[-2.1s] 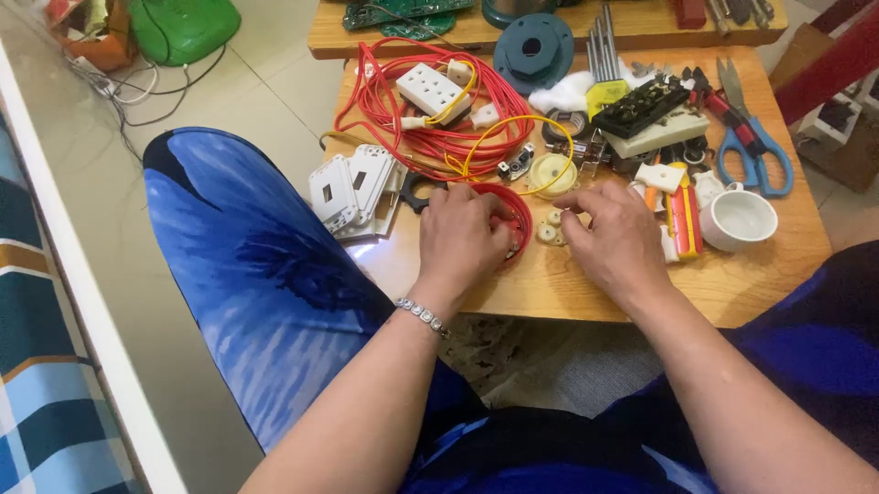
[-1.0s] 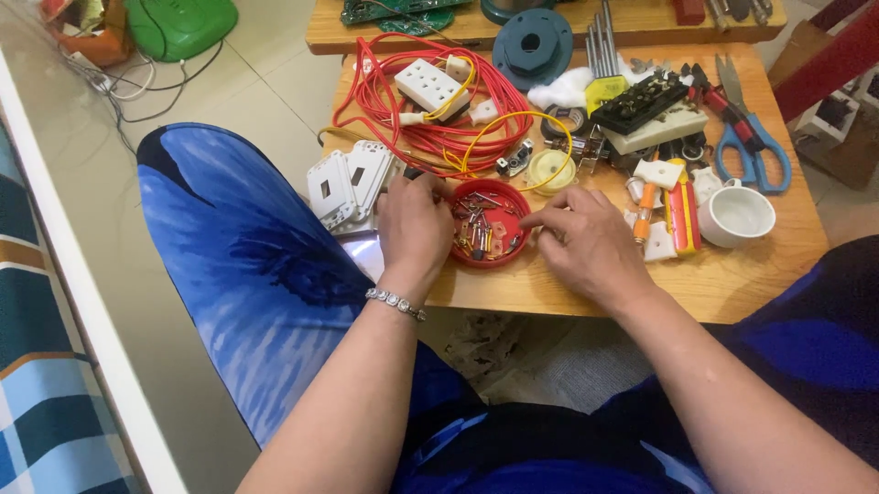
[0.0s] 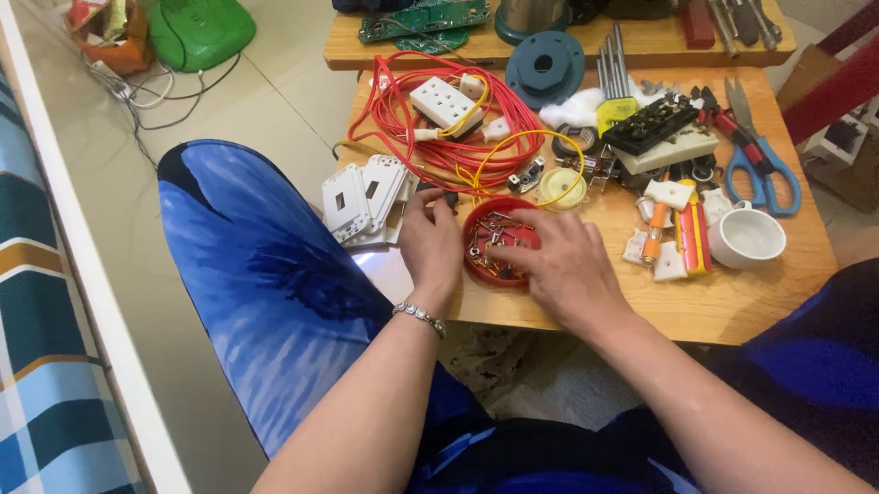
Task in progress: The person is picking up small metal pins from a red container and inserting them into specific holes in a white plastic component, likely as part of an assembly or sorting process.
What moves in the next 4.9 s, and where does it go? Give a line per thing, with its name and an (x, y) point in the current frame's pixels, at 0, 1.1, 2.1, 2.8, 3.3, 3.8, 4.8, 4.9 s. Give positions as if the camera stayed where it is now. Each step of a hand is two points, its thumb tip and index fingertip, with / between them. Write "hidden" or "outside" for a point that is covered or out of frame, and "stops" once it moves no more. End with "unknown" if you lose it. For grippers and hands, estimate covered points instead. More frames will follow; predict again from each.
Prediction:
right hand: (540, 249)/(495, 256) (486, 256)/(487, 250) (487, 259)/(491, 252) (488, 255)/(488, 250) (488, 255)/(484, 246) (490, 254)/(491, 249) (493, 251)/(491, 243) (486, 257)/(486, 250)

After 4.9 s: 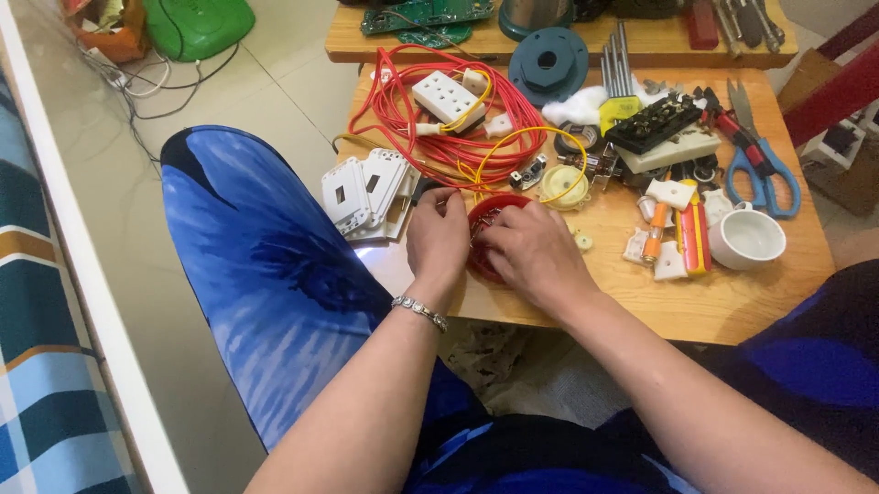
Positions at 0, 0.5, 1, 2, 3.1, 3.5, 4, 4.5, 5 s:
round red container of metal pins: (500, 235) (500, 235) (500, 235) (500, 235) (500, 235) (500, 235) (500, 235) (508, 230) (477, 218)
left hand: (457, 198)/(457, 197) (457, 198)/(457, 198) (460, 197)/(460, 195) (475, 210)/(473, 207) (465, 210)/(465, 208) (469, 204)/(460, 207) (472, 202)/(466, 202) (556, 252)/(537, 204) (518, 252)/(518, 208)
right hand: (488, 254)/(489, 247) (494, 252)/(497, 246) (510, 234)/(511, 226) (606, 223)/(597, 215) (520, 227)/(519, 216) (585, 188)/(583, 164) (569, 199)/(579, 186) (564, 198)/(579, 181) (575, 193)/(580, 182)

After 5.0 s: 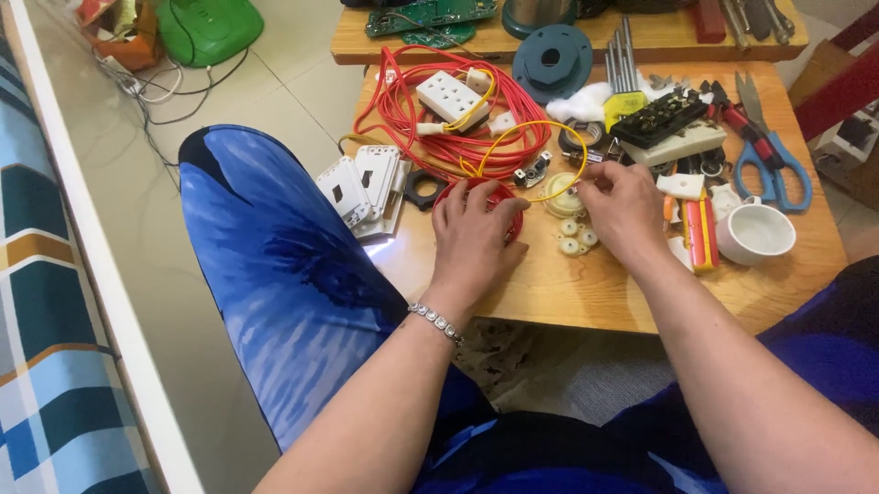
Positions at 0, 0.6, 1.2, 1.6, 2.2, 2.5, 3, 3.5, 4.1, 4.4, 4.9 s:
white plastic gear with metal shaft: (564, 192) (561, 195) (575, 191) (605, 202) (645, 235) (627, 235) (606, 252) (607, 252) (613, 239) (631, 216) (612, 219)
left hand: (523, 251)/(522, 206) (535, 248)/(529, 206) (533, 247)/(535, 211) (549, 232)/(549, 205) (586, 274)/(554, 225) (598, 273)/(555, 226) (579, 262)/(543, 232) (582, 265)/(550, 228) stops
right hand: (579, 190)/(584, 178) (566, 199)/(580, 183) (596, 184)/(596, 178) (629, 196)/(623, 191) (660, 230)/(663, 220) (633, 240)/(635, 230) (605, 270)/(623, 245) (604, 274)/(619, 217) (609, 252)/(633, 230) (622, 233)/(654, 210) (617, 226)/(640, 207)

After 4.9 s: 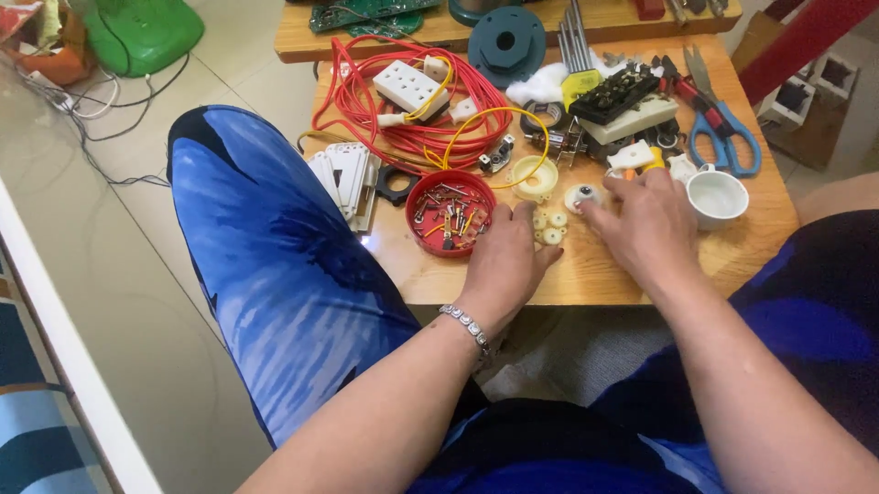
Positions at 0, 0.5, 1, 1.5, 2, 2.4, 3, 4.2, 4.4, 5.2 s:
white plastic gear with metal shaft: (582, 199) (584, 198) (584, 198) (584, 198) (586, 208) (599, 198) (580, 197) (505, 167) (507, 168) (514, 172)
white rectangular plastic block: (630, 155) (627, 157) (611, 165) (592, 178) stops
left hand: (555, 250)/(529, 207) (553, 249)/(530, 205) (555, 250)/(531, 203) (558, 254)/(531, 209) (556, 256)/(530, 210) (563, 261)/(533, 208) (599, 235)/(564, 170) (536, 182)/(491, 158) (538, 183)/(493, 159) (542, 193)/(500, 154)
right hand: (588, 205)/(608, 186) (625, 194)/(645, 179) (622, 206)/(640, 185) (602, 219)/(608, 194) (582, 216)/(590, 191) (610, 200)/(608, 193) (593, 191)/(580, 197) (547, 250)/(569, 214) (545, 250)/(570, 211) (555, 249)/(572, 210)

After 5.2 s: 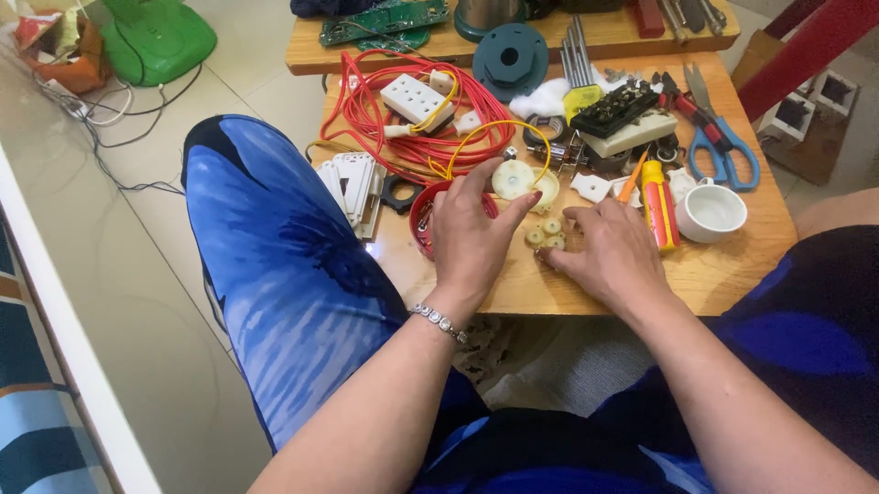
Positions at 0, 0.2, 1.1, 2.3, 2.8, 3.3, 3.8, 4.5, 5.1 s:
white plastic gear with metal shaft: (512, 180) (512, 179) (515, 182) (547, 210) (556, 203) (557, 216) (599, 203) (560, 209) (553, 223)
left hand: (540, 200)/(499, 161) (538, 200)/(499, 163) (536, 202)/(498, 165) (542, 236)/(559, 184) (552, 223)/(552, 191) (544, 221)/(557, 201) (540, 216)/(547, 185) (578, 237)/(561, 173) (540, 270)/(523, 231)
right hand: (553, 255)/(571, 217) (551, 256)/(569, 223) (538, 246)/(570, 230) (578, 203)/(565, 211) (576, 207)/(571, 198) (573, 205)/(565, 195) (591, 207)/(599, 201) (570, 203)/(567, 211) (565, 226)/(569, 212)

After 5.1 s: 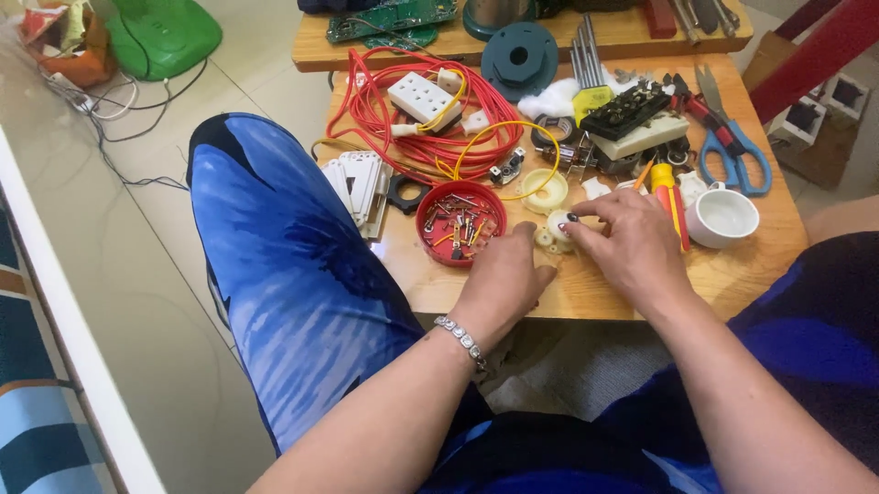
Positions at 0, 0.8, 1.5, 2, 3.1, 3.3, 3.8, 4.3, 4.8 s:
left hand: (547, 271)/(529, 232) (569, 281)/(532, 224) stops

